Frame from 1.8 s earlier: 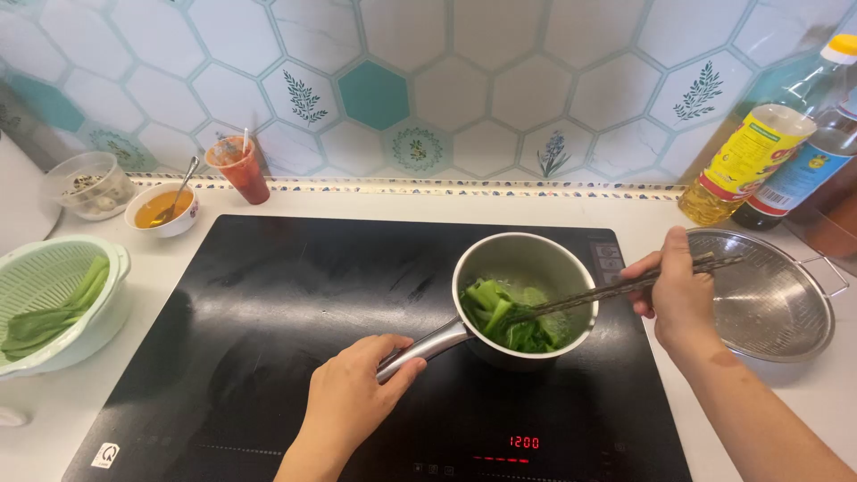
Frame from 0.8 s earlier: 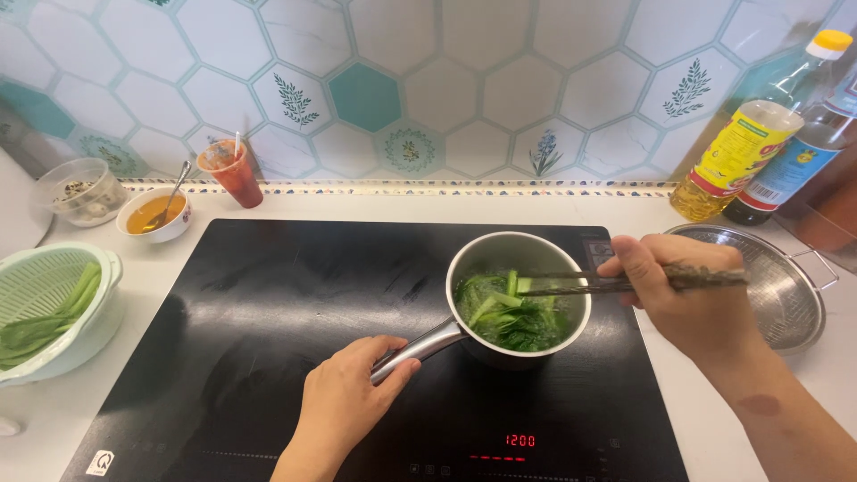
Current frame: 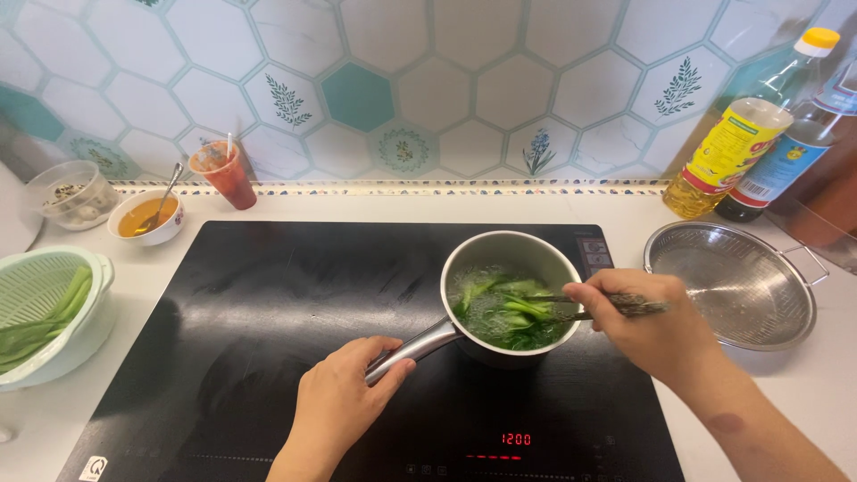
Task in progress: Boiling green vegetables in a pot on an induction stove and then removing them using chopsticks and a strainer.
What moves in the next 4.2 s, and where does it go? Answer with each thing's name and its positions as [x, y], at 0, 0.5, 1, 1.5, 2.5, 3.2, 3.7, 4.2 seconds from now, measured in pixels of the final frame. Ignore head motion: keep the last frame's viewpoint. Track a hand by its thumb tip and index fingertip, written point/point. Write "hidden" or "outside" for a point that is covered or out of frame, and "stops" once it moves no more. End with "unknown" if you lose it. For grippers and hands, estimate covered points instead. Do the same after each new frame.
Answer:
pair of dark chopsticks: [597, 305] [591, 293] [604, 305] [580, 298] [575, 306] [631, 291] [608, 282] [606, 282]
right hand: [567, 291]/[578, 297] [588, 275]/[578, 281] [593, 282]/[599, 293] [573, 275]/[562, 282] [561, 294]/[563, 300] [627, 246]/[614, 272] [596, 263]/[586, 263] [600, 255]/[590, 270]

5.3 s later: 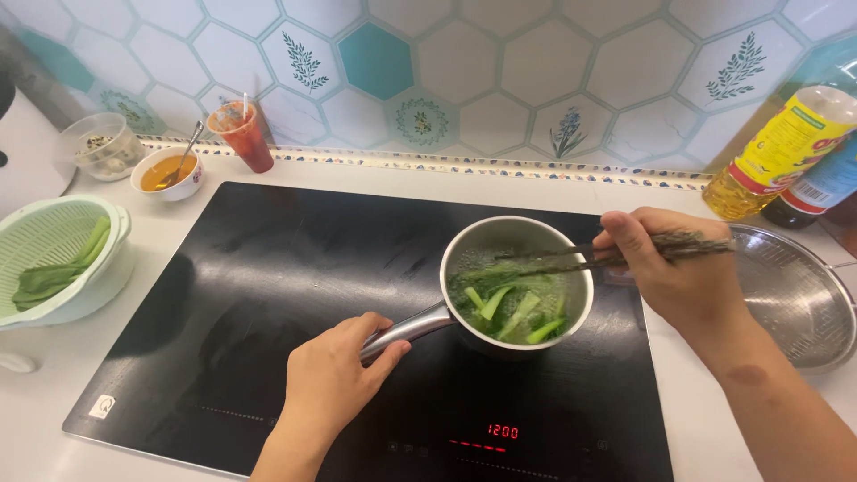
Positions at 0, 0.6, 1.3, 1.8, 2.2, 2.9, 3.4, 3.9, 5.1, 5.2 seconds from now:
pair of dark chopsticks: [609, 254] [580, 285] [580, 281] [585, 283] [624, 260] [590, 274] [612, 258] [607, 272] [617, 279] [582, 299]
boiled leafy green vegetables: [512, 307] [510, 303] [515, 305] [511, 301] [507, 301] [514, 286] [513, 297] [510, 307] [502, 299] [501, 297]
right hand: [612, 220]/[602, 232] [574, 256]/[563, 265] [566, 271]/[567, 273] [561, 238]/[575, 271] [621, 214]/[612, 243] [568, 276]/[571, 268] [616, 231]/[606, 241] [610, 242]/[599, 253] [620, 252]/[606, 265] [582, 286]/[572, 292]

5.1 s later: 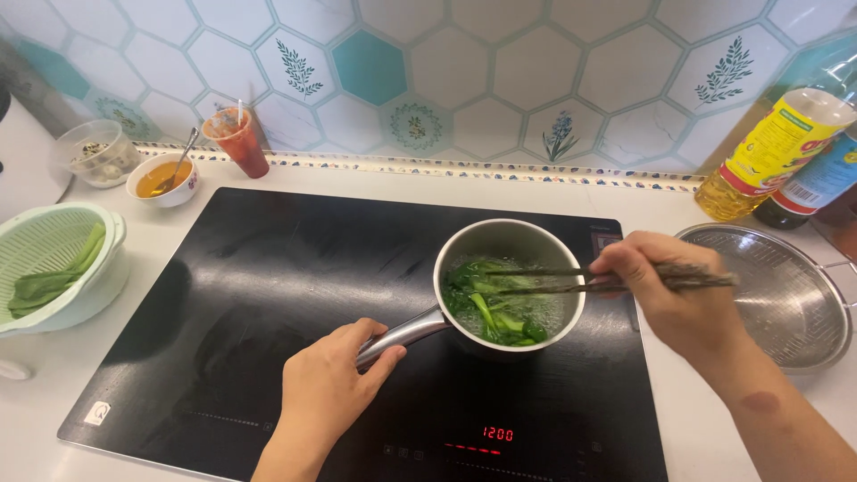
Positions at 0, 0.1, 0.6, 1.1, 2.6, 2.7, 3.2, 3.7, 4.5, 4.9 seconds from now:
pair of dark chopsticks: [609, 281] [575, 302] [587, 278] [577, 303] [580, 304] [584, 300] [571, 281] [571, 306] [615, 267] [633, 263]
right hand: [611, 254]/[599, 268] [575, 288]/[566, 295] [580, 272]/[576, 270] [566, 293]/[567, 300] [572, 280]/[573, 301] [573, 278]/[573, 294] [556, 276]/[559, 274] [565, 285]/[562, 293] [616, 251]/[608, 253] [637, 229]/[618, 245]

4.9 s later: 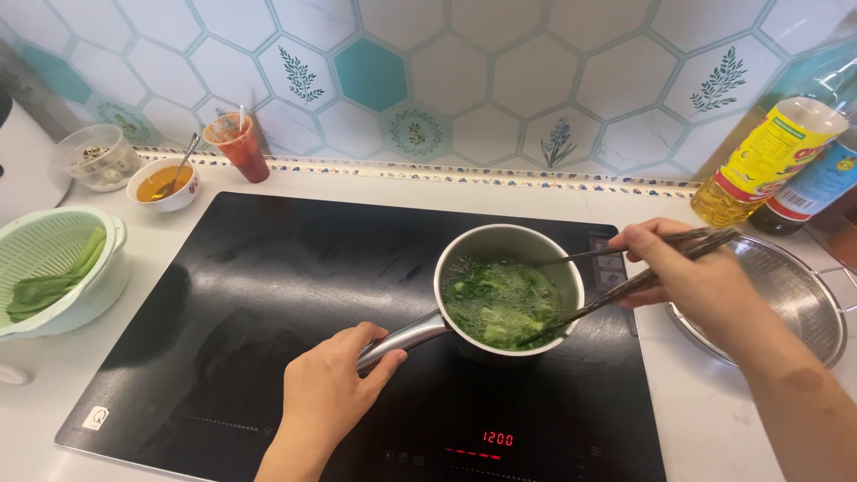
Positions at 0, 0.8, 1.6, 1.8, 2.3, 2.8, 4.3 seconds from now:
pair of dark chopsticks: [629, 268] [589, 282] [597, 272] [600, 279] [584, 294] [576, 297] [568, 301]
right hand: [633, 234]/[615, 249] [612, 222]/[587, 278] [606, 235]/[596, 265] [595, 245]/[586, 274] [575, 293]/[570, 284] [562, 294]/[558, 286] [555, 300]/[552, 291]

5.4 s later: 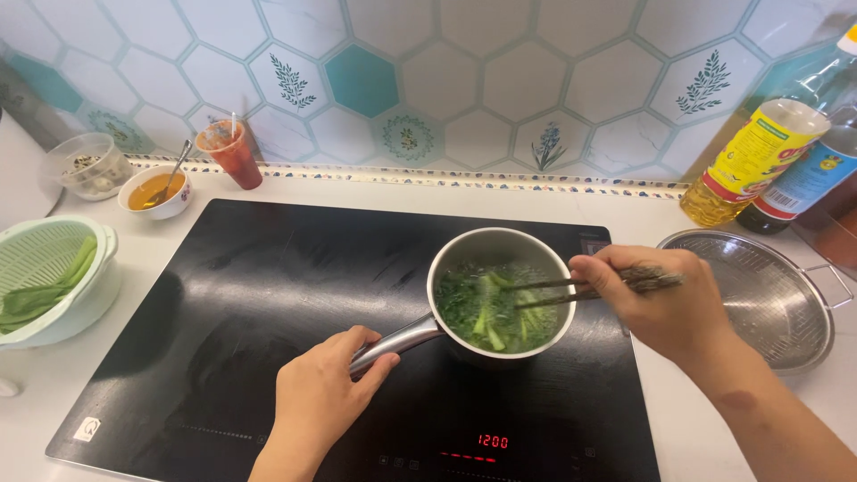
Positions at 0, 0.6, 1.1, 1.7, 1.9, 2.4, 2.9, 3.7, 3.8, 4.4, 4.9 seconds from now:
pair of dark chopsticks: [589, 287] [606, 287] [582, 293] [594, 287] [582, 306] [628, 263] [605, 247] [603, 275] [605, 279] [614, 280] [612, 277]
boiled leafy green vegetables: [495, 307] [490, 310] [495, 307] [495, 309] [492, 307] [492, 314] [488, 311] stops
left hand: [392, 357]/[371, 337] [393, 356]/[372, 337] [394, 356]/[373, 338] [392, 356]/[370, 339] [394, 357]/[373, 338] [393, 357]/[372, 339] [392, 358]/[371, 340] [412, 316]/[407, 311] [429, 303]/[426, 298] [450, 295]/[444, 292] [457, 291]/[450, 287]
right hand: [581, 267]/[583, 269] [598, 231]/[595, 271] [580, 238]/[576, 283] [588, 252]/[576, 275] [553, 276]/[563, 301] [602, 216]/[610, 259] [594, 208]/[592, 234] [640, 219]/[605, 267] [640, 225]/[606, 274] [649, 227]/[610, 275] [632, 229]/[602, 270]

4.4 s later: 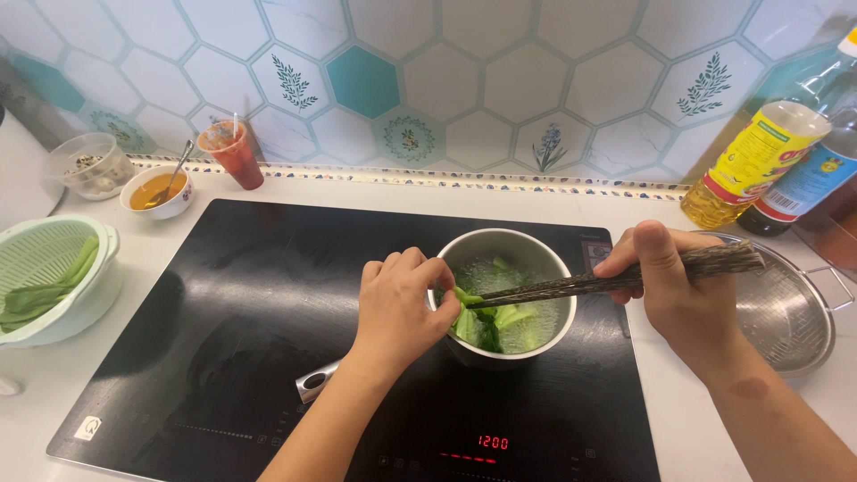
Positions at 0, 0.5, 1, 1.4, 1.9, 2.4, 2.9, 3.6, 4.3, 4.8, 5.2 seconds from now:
pair of dark chopsticks: [613, 280] [611, 277] [578, 289] [566, 301] [565, 287] [576, 300] [576, 299] [598, 273] [572, 268] [572, 278] [562, 290]
left hand: [449, 294]/[443, 292] [456, 291]/[450, 287] [389, 335]/[372, 342] [409, 361]/[376, 359] [407, 359]/[384, 350] stops
right hand: [648, 227]/[610, 275] [631, 229]/[602, 271] [566, 276]/[559, 277] [558, 298]/[552, 290] [551, 280]/[553, 277] [567, 288]/[561, 291] [555, 280]/[558, 293] [595, 232]/[582, 255] [572, 250]/[569, 256] [579, 246]/[569, 255] [559, 270]/[556, 274]

